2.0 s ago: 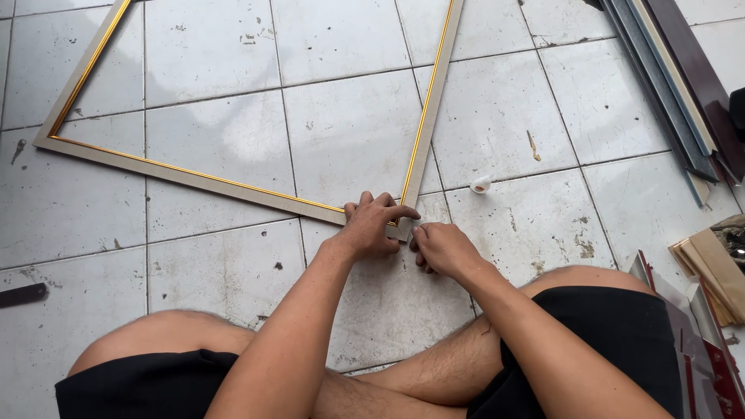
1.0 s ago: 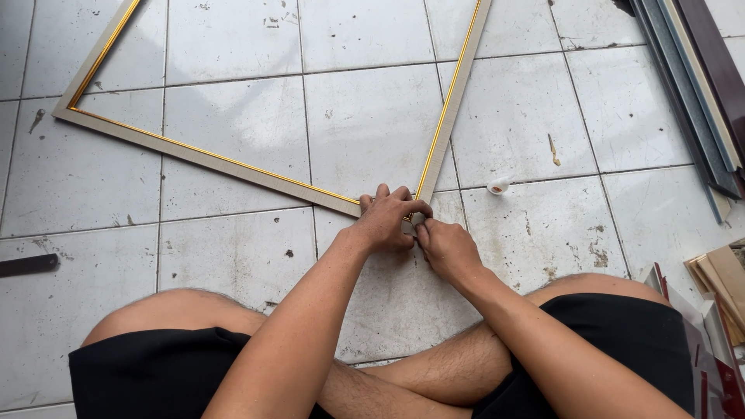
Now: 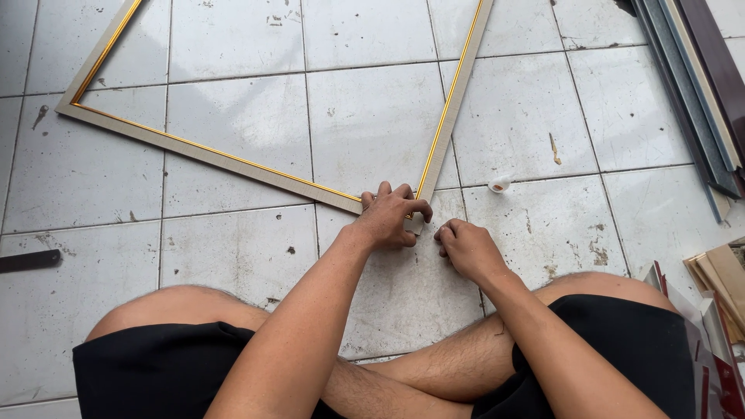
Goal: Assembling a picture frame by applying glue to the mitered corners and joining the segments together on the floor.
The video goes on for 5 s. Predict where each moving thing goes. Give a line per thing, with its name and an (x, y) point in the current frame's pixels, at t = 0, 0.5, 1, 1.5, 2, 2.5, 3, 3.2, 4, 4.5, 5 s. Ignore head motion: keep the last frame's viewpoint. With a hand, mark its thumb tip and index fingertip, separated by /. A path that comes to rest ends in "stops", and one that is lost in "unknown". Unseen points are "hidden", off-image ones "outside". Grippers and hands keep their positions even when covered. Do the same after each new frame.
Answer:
small white glue bottle: (498, 185) (498, 185) (498, 185) (498, 185) (498, 185) (498, 185) (498, 185) (498, 185) (445, 230) (433, 235) (433, 236)
left hand: (409, 235)/(428, 219) (408, 235)/(430, 197) (409, 235)/(428, 193) (413, 233)/(430, 213) (415, 234)/(429, 215) (417, 236)/(429, 214) (413, 235)/(428, 220) stops
right hand: (445, 228)/(441, 239) (425, 225)/(423, 240) (423, 223)/(423, 237) (424, 223)/(427, 233) (419, 225)/(422, 240) (418, 224)/(421, 240) (483, 212)/(474, 216) (512, 212)/(536, 203) (440, 241)/(445, 231) (429, 242)/(434, 235) (428, 241)/(433, 237)

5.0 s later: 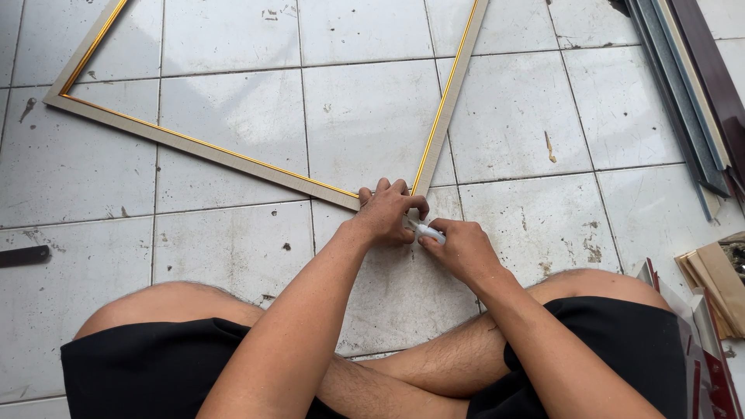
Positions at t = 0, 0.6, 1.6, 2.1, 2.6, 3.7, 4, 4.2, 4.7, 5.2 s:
small white glue bottle: (430, 233) (428, 232) (432, 234) (489, 192) stops
left hand: (407, 232)/(422, 217) (408, 232)/(422, 217) (409, 233)/(423, 216) (407, 231)/(423, 218) (409, 230)/(423, 214) (408, 232)/(423, 221) (413, 233)/(419, 230) (422, 225)/(426, 225) (368, 219)/(363, 188) (378, 224)/(380, 198)
right hand: (425, 239)/(429, 234) (422, 237)/(431, 238) (423, 240)/(433, 242) (484, 196)/(489, 182) (413, 217)/(434, 218) (440, 236)/(448, 250) (441, 225)/(445, 238) (444, 212)/(446, 236) (445, 211)/(438, 212) (430, 209)/(431, 211)

